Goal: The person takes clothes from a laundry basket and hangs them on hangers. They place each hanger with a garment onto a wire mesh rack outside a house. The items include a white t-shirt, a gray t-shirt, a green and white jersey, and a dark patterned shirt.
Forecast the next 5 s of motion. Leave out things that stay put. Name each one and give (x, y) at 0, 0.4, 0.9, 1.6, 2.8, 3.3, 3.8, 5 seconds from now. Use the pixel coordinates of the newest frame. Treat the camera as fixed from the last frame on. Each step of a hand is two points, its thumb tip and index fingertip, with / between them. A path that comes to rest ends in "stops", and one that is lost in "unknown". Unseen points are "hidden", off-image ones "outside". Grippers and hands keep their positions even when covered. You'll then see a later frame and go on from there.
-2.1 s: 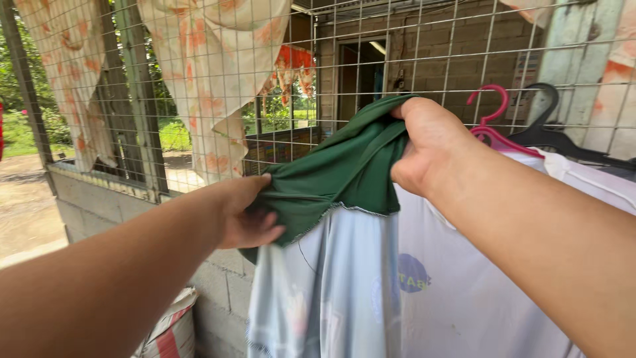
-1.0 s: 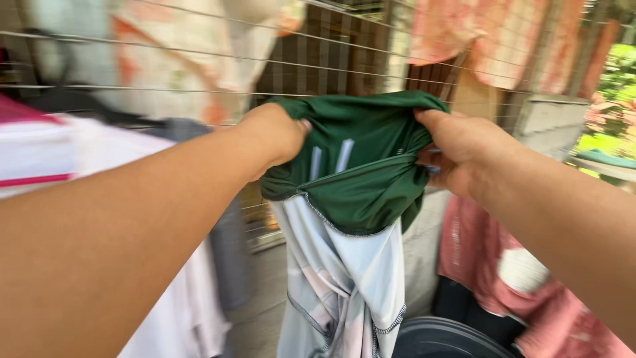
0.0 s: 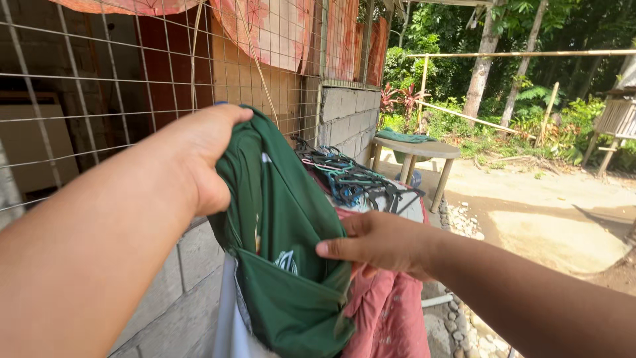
green and white hooded jersey: (278, 254) (300, 201) (333, 162) (359, 172) (270, 195) (29, 276) (100, 246) (121, 206)
black plastic hanger: hidden hidden (401, 185) (402, 185) (283, 136) (225, 141) (138, 147) (224, 125)
left hand: (248, 114)/(264, 128) (290, 97)/(308, 110) (320, 103)/(328, 109) (344, 130)/(351, 135) (243, 138)/(244, 141) (27, 151)/outside (101, 94)/(114, 105) (76, 139)/(88, 184)
right hand: (318, 252)/(319, 254) (360, 200)/(363, 213) (393, 197)/(399, 202) (392, 201)/(386, 188) (289, 159)/(302, 122) (218, 132)/(223, 165) (103, 156)/(95, 173) (203, 122)/(189, 140)

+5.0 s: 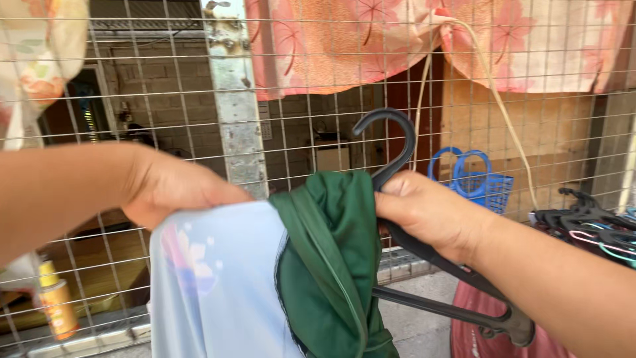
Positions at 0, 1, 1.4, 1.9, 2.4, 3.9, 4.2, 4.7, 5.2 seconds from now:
green and white hooded jersey: (273, 273) (290, 257) (270, 285) (239, 274) (211, 309) (263, 313) (249, 310) (250, 317) (256, 311)
black plastic hanger: (383, 204) (385, 185) (356, 207) (349, 153) (274, 186) (272, 203) (223, 185) (249, 221) (268, 181)
left hand: (257, 216)/(271, 245) (256, 152)/(237, 170) (273, 216)/(256, 202) (273, 183)/(254, 194) (181, 215)/(159, 232) (166, 280)/(125, 296) (124, 274)/(91, 296) (128, 298)/(112, 312) (169, 259)/(134, 275)
right hand: (359, 200)/(346, 217) (376, 166)/(363, 195) (346, 195)/(327, 203) (385, 287)/(379, 315) (365, 268)/(359, 269) (410, 226)/(395, 220) (392, 226)/(373, 207) (399, 210)/(404, 210) (337, 187)/(328, 179)

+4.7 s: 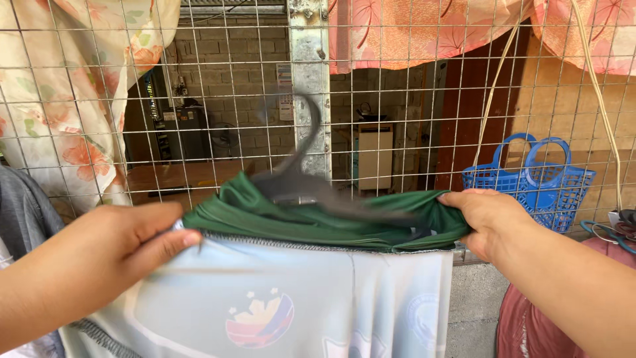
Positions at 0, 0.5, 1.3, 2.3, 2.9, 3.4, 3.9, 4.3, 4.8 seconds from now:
green and white hooded jersey: (288, 278) (295, 271) (351, 249) (298, 296) outside (20, 353) (106, 254) (100, 226) (30, 207)
black plastic hanger: (293, 189) (313, 150) (378, 138) (324, 170) (37, 242) (20, 247) (89, 174) (67, 173) outside
gray t-shirt on hanger: (25, 214) (25, 214) (25, 214) (25, 214) (25, 214) (25, 214) (25, 214) outside outside
white t-shirt on pink hanger: (24, 279) (24, 279) (24, 279) (24, 279) (24, 279) (24, 279) (24, 279) outside outside
left hand: (187, 244)/(173, 254) (222, 214)/(193, 225) (199, 218)/(198, 211) (322, 176)/(299, 190) (7, 276)/(30, 250) outside outside/(21, 213) outside outside
right hand: (447, 194)/(451, 195) (383, 161)/(373, 154) (382, 138)/(379, 158) (352, 175)/(344, 192) (62, 231)/(65, 245) (31, 232)/(54, 252) (90, 163)/(114, 179) (70, 165)/(96, 174) outside/(10, 166)

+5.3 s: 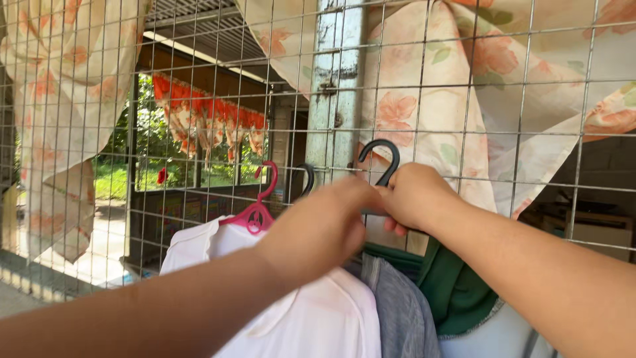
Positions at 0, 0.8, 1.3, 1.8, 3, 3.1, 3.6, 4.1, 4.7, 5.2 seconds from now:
green and white hooded jersey: (472, 313) (464, 333) outside stops
black plastic hanger: (378, 194) (346, 226) outside stops
left hand: (357, 225)/(380, 210) (353, 175)/(357, 161) (328, 285)/(329, 242) outside outside outside outside outside outside outside
right hand: (371, 191)/(388, 213) (360, 222)/(377, 242) (319, 267)/(314, 237) outside outside outside outside outside outside outside

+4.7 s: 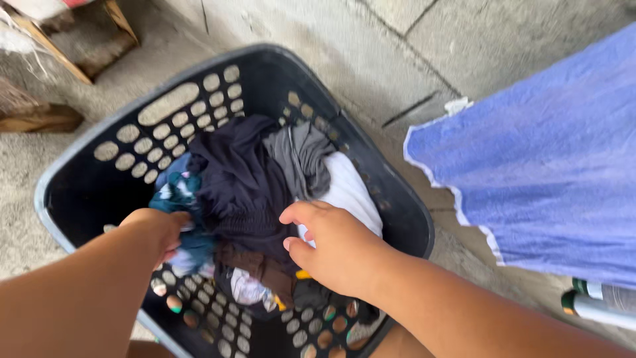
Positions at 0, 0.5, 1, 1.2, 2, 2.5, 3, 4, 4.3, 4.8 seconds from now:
dark teal patterned shirt: (184, 214) (259, 230) outside hidden hidden hidden hidden hidden hidden hidden
left hand: (186, 205)/(179, 218) (158, 244)/(188, 249) unknown
right hand: (293, 246)/(291, 224) (317, 236)/(339, 206) unknown

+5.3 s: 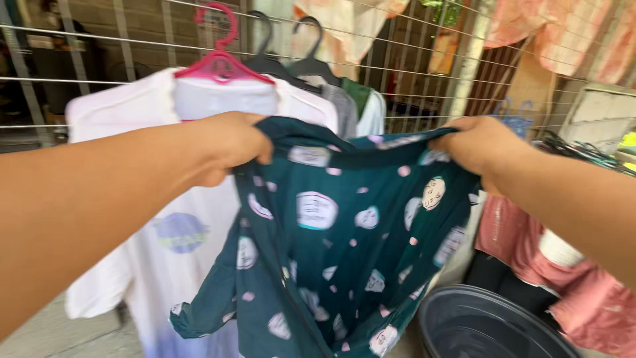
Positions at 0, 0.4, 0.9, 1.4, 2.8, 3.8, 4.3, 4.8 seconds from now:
dark teal patterned shirt: (333, 244) (492, 246) (629, 239) outside (608, 162) (604, 164) stops
black plastic hanger: hidden hidden hidden hidden (615, 185) (627, 196) (629, 189) (635, 193)
left hand: (272, 154)/(284, 127) (422, 169)/(453, 182) (594, 177)/(577, 174) (629, 178)/(621, 168) (608, 147)/(597, 147) (608, 154)/(600, 156) (611, 157)/(601, 157) (607, 159)/(597, 160)
right hand: (433, 145)/(426, 140) (607, 173)/(592, 170) outside outside (604, 184)/(603, 177) (602, 197)/(606, 202) (621, 190)/(621, 185) (617, 202)/(625, 192)

